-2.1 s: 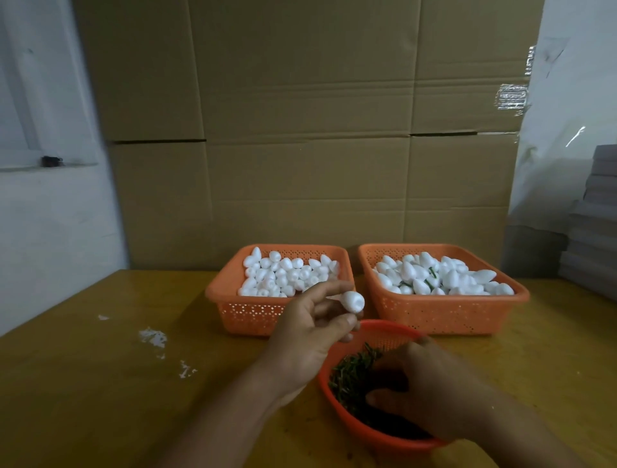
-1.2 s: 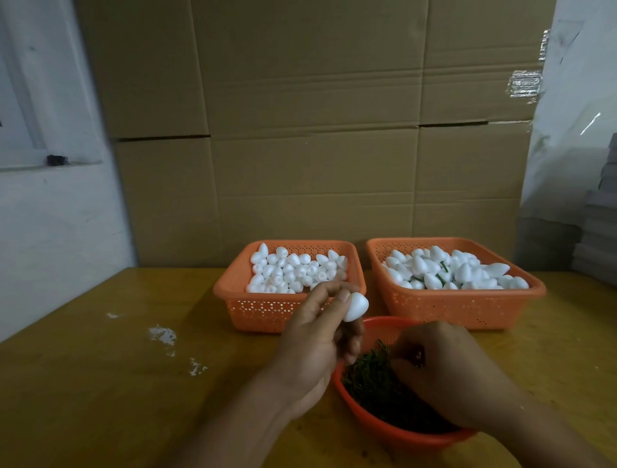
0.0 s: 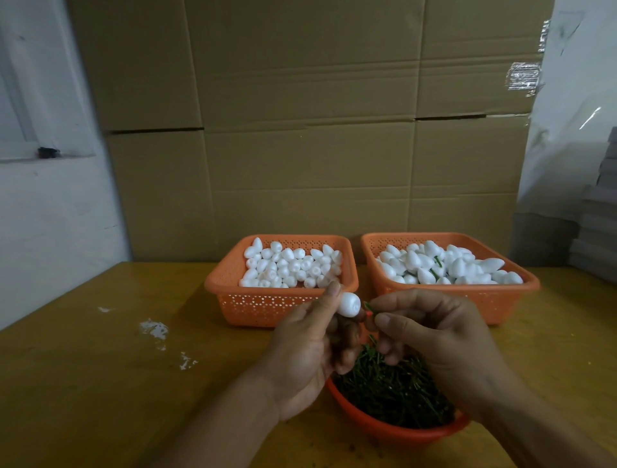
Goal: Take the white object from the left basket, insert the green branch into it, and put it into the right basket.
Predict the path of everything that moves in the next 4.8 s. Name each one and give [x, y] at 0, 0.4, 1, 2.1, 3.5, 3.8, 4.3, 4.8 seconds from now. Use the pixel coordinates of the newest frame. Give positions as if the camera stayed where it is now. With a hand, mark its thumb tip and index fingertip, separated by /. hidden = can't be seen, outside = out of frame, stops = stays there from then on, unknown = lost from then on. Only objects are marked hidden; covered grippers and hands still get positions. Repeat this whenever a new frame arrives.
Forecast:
left hand: [343, 284]/[367, 313] [349, 287]/[366, 319] [354, 292]/[357, 332] [365, 296]/[370, 322] [381, 322]/[375, 335] [362, 312]/[349, 349] [270, 237]/[283, 235] [265, 280]/[277, 258]
right hand: [379, 327]/[369, 315] [370, 329]/[366, 321] [358, 328]/[360, 335] [360, 319]/[352, 324] [444, 257]/[451, 272] [429, 247]/[437, 272] [403, 281]/[399, 321] [393, 300]/[395, 334]

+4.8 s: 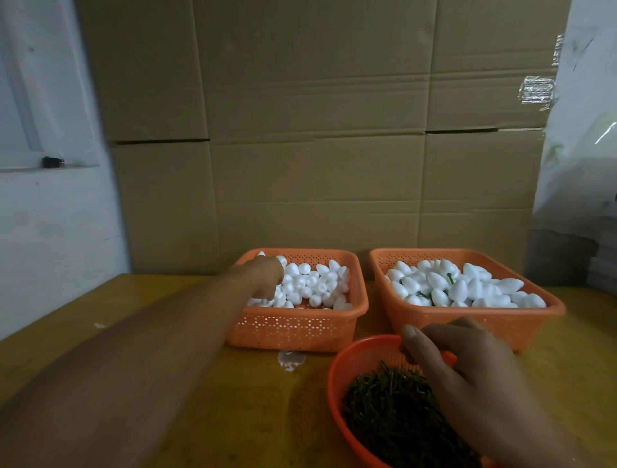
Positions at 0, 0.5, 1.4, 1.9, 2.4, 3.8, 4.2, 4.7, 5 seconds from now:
white foam bud: hidden hidden [355, 331] [384, 362] [389, 361] [348, 338] [357, 346] [365, 328] [365, 327]
left hand: [269, 297]/[282, 273] [289, 274]/[289, 269] [364, 334]/[370, 313] [392, 350]/[390, 346] [407, 371]/[411, 350] [342, 308]/[362, 337] [357, 320]/[366, 357] [381, 339]/[389, 341] [376, 340]/[389, 345]
right hand: [412, 329]/[413, 366] [410, 335]/[408, 372] [394, 393]/[383, 377] [393, 423]/[386, 404] [389, 420]/[397, 409] [373, 361]/[371, 362] [368, 369]/[363, 361] [375, 358]/[373, 361] [367, 353]/[365, 358]

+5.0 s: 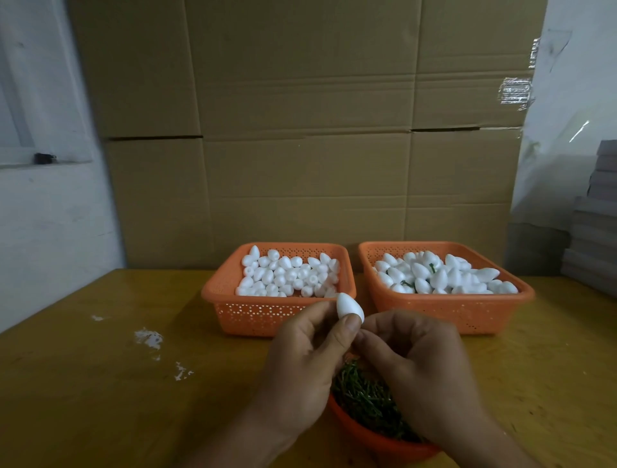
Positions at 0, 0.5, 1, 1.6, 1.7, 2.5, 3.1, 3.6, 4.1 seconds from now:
white foam bud: [350, 309] [347, 311] [415, 256] hidden hidden hidden hidden hidden hidden
left hand: [360, 319]/[371, 324] [364, 319]/[370, 327] [373, 339]/[374, 323] [379, 349]/[378, 349] [380, 348]/[377, 353] [305, 266]/[294, 287] [280, 273]/[282, 275] [280, 278]/[278, 280] [297, 258]/[301, 247]
right hand: [351, 332]/[349, 335] [349, 336]/[345, 339] [419, 271]/[416, 272] [437, 261]/[443, 277] [437, 265]/[440, 278] [399, 340]/[381, 326] [385, 355]/[373, 341] [379, 357]/[370, 345] [383, 355]/[372, 322]

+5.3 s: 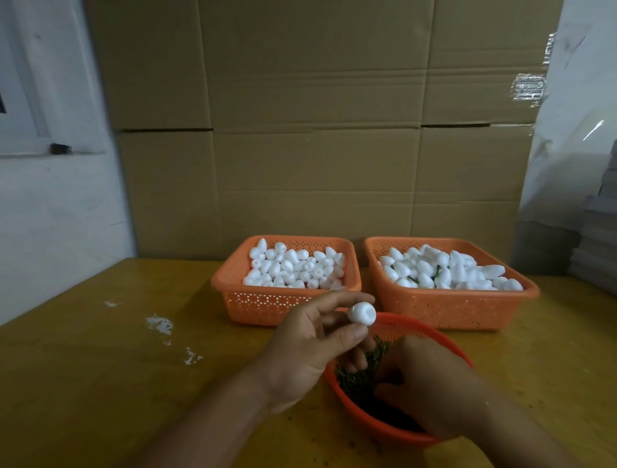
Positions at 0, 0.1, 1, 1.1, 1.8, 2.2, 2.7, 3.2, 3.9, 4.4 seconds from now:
white foam bud: [362, 315] [361, 310] [348, 316] [349, 317] [349, 319] [349, 319] [355, 326] [353, 310] [354, 309] [362, 301]
short green stem: hidden hidden hidden hidden [380, 330] [368, 324] [366, 333] [367, 324] hidden hidden
left hand: [368, 331]/[375, 302] [366, 320]/[375, 304] [345, 304]/[360, 317] [343, 303]/[362, 317] [345, 301]/[364, 321] [345, 299]/[363, 324] [351, 306]/[366, 326] [355, 317]/[369, 317] [365, 311]/[367, 324] [363, 310]/[375, 297]
right hand: [373, 388]/[390, 398] [376, 377]/[383, 384] [364, 360]/[363, 348] [364, 356]/[375, 348] [391, 341]/[381, 319] [383, 342]/[375, 312] [362, 343]/[364, 323] [366, 333]/[365, 334] [356, 333]/[354, 345] [363, 326]/[360, 338]

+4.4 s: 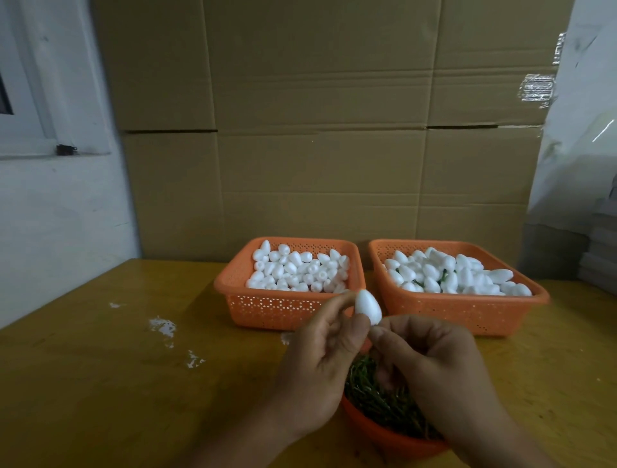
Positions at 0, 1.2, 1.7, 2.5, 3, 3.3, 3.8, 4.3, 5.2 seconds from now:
white foam bud: hidden hidden hidden hidden hidden hidden [326, 249] [357, 289] [374, 336]
left hand: [369, 317]/[381, 303] [402, 360]/[400, 334] [323, 265]/[331, 265] [308, 279]/[307, 263] [306, 291]/[303, 268] [313, 292]/[305, 278] [322, 254]/[323, 246] [361, 301]/[366, 276] [394, 354]/[395, 328]
right hand: [369, 333]/[366, 345] [439, 255]/[440, 269] [392, 325]/[396, 338] [382, 346]/[384, 348] [377, 350]/[383, 351] [376, 351]/[380, 352] [377, 352]/[379, 350] [385, 367]/[371, 352] [389, 373]/[387, 369]

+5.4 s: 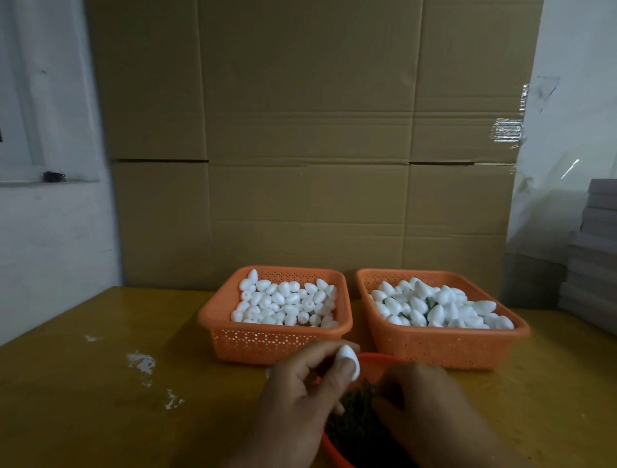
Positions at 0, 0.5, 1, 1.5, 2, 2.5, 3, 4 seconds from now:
white foam bud: [348, 362] [321, 347] [327, 356] [339, 366] [338, 345] [335, 347] [384, 301] hidden
left hand: [359, 358]/[365, 351] [318, 327]/[335, 345] [325, 334]/[338, 357] [341, 349]/[342, 365] [341, 357]/[353, 350] [343, 352]/[355, 352] [346, 358]/[359, 345] [358, 384]/[362, 376]
right hand: [371, 397]/[378, 399] [345, 377]/[348, 373] [347, 378]/[347, 376] [348, 384]/[346, 379] [341, 378]/[341, 365] [337, 376]/[337, 378] [390, 318]/[388, 332] [437, 302]/[435, 319]

